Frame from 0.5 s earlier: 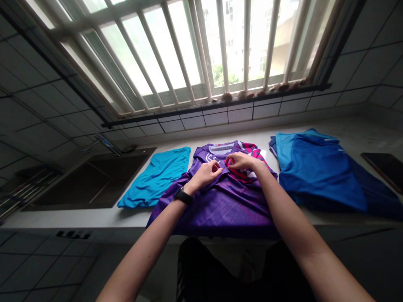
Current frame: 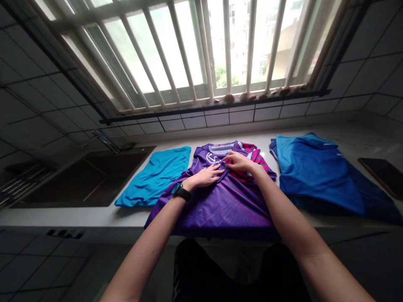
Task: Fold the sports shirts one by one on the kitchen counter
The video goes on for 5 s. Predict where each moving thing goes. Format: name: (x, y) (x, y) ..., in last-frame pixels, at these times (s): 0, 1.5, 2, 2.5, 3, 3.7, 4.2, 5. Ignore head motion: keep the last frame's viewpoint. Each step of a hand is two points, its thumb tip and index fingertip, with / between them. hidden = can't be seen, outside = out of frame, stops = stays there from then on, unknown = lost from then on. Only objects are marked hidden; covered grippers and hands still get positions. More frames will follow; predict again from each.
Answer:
purple sports shirt: (220, 193) (225, 188) (225, 188) (227, 188) (224, 188) (221, 191) (221, 188) (224, 190)
left hand: (220, 177)/(225, 172) (229, 194)/(230, 182) (229, 193)/(230, 181) (229, 193)/(230, 181) (229, 193)/(230, 181) (181, 203)/(184, 196) (187, 163)/(189, 164) (206, 144)/(205, 143)
right hand: (226, 165)/(221, 160) (237, 178)/(240, 169) (239, 182)/(241, 174) (248, 167)/(245, 165) (239, 176)/(238, 175) (252, 204)/(247, 193) (248, 149)/(252, 142) (242, 150)/(244, 154)

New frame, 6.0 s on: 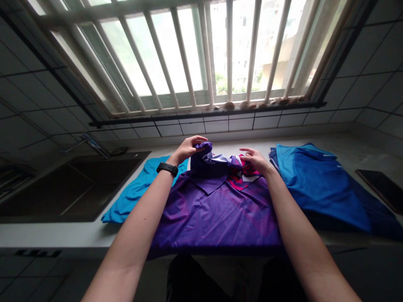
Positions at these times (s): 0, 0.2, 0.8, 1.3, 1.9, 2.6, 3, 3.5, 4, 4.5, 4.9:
purple sports shirt: (217, 202) (216, 203) (214, 206) (217, 205) (223, 222) (225, 208) (224, 210) (225, 210) (225, 211) (223, 199) (222, 200)
left hand: (209, 150)/(207, 142) (209, 149)/(207, 143) (187, 160)/(187, 160) (177, 167)/(180, 168) (180, 253)/(179, 271) (183, 180)/(188, 179) (191, 192)/(191, 186) (183, 248)/(201, 239) (181, 205)/(188, 205) (175, 174)/(175, 170) (178, 180)/(172, 175)
right hand: (240, 158)/(238, 149) (241, 161)/(238, 144) (232, 163)/(233, 154) (247, 151)/(243, 151) (288, 266)/(278, 267) (258, 171)/(256, 162) (258, 182)/(258, 171) (273, 194)/(278, 181) (273, 172)/(266, 169) (261, 160)/(259, 158) (259, 163)/(256, 161)

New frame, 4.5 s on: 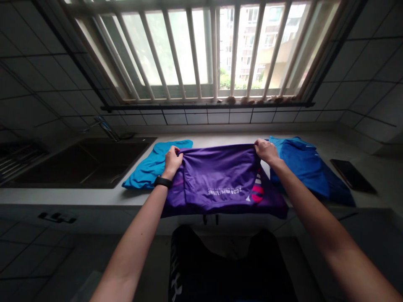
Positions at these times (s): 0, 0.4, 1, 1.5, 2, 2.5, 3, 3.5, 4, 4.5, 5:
purple sports shirt: (220, 180) (220, 181) (220, 181) (219, 180) (218, 182) (220, 184) (218, 183) (219, 186) (222, 183) (230, 176) (228, 176)
left hand: (181, 155)/(181, 152) (183, 161)/(178, 157) (183, 161)/(181, 158) (194, 196)/(196, 198) (178, 201)/(188, 199) (180, 212)/(189, 212) (191, 197)/(183, 186) (186, 182)/(178, 178) (189, 156)/(188, 152) (222, 170)/(218, 170) (216, 206)/(223, 205)
right hand: (255, 147)/(253, 147) (253, 151)/(251, 149) (250, 157)/(247, 151) (255, 184)/(251, 187) (261, 195)/(255, 197) (260, 204)/(254, 207) (261, 188)/(249, 180) (229, 157)/(227, 152) (242, 162)/(244, 165) (249, 168)/(254, 171) (250, 166)/(252, 170)

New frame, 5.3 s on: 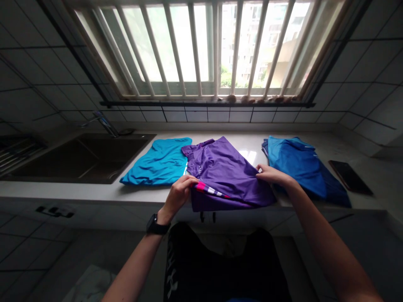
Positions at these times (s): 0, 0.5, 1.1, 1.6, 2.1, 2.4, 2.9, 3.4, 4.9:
purple sports shirt: (227, 175) (223, 181) (220, 186) (217, 172) (219, 172) (219, 172) (219, 172) (219, 172) (218, 178)
left hand: (190, 183)/(199, 185) (182, 208)/(197, 198) (185, 206)/(190, 208) (190, 159)/(188, 161) (189, 159)/(189, 154) (222, 171)/(222, 162) (207, 162)/(203, 153) (209, 164)/(206, 156) (174, 180)/(172, 176)
right hand: (256, 178)/(254, 174) (278, 216)/(251, 200) (264, 206)/(252, 202) (240, 151)/(240, 150) (246, 155)/(245, 147) (227, 164)/(223, 158) (237, 157)/(239, 150) (227, 161)/(231, 153) (231, 166)/(234, 166)

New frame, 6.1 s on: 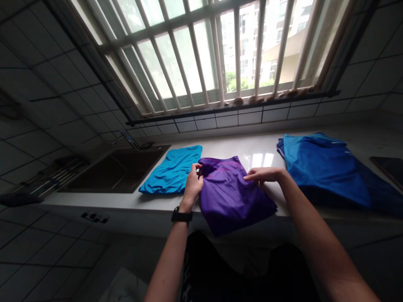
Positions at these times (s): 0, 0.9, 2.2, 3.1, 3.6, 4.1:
left hand: (201, 177)/(203, 168) (216, 169)/(213, 164) (209, 166)/(208, 158) (213, 171)/(216, 168) (217, 163)/(219, 163) (215, 160)/(218, 161)
right hand: (241, 180)/(251, 182) (246, 162)/(249, 157) (247, 165)/(242, 155) (246, 167)/(244, 155) (241, 158)/(242, 162) (242, 157)/(246, 153)

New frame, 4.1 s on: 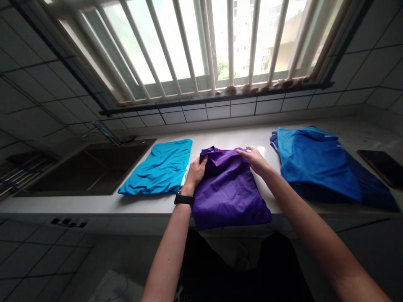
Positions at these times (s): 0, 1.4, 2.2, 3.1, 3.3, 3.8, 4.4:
purple sports shirt: (228, 190) (225, 190) (163, 168) (157, 170) stops
left hand: (207, 156)/(210, 157) (214, 164)/(212, 154) (151, 165)/(142, 163) (156, 180)/(161, 173) (185, 189)/(186, 175) (205, 173)/(206, 165) (206, 162)/(209, 158)
right hand: (235, 152)/(239, 148) (230, 167)/(233, 150) (182, 157)/(184, 144) (187, 176)/(191, 175) (201, 167)/(203, 168) (211, 164)/(209, 164) (210, 162)/(207, 163)

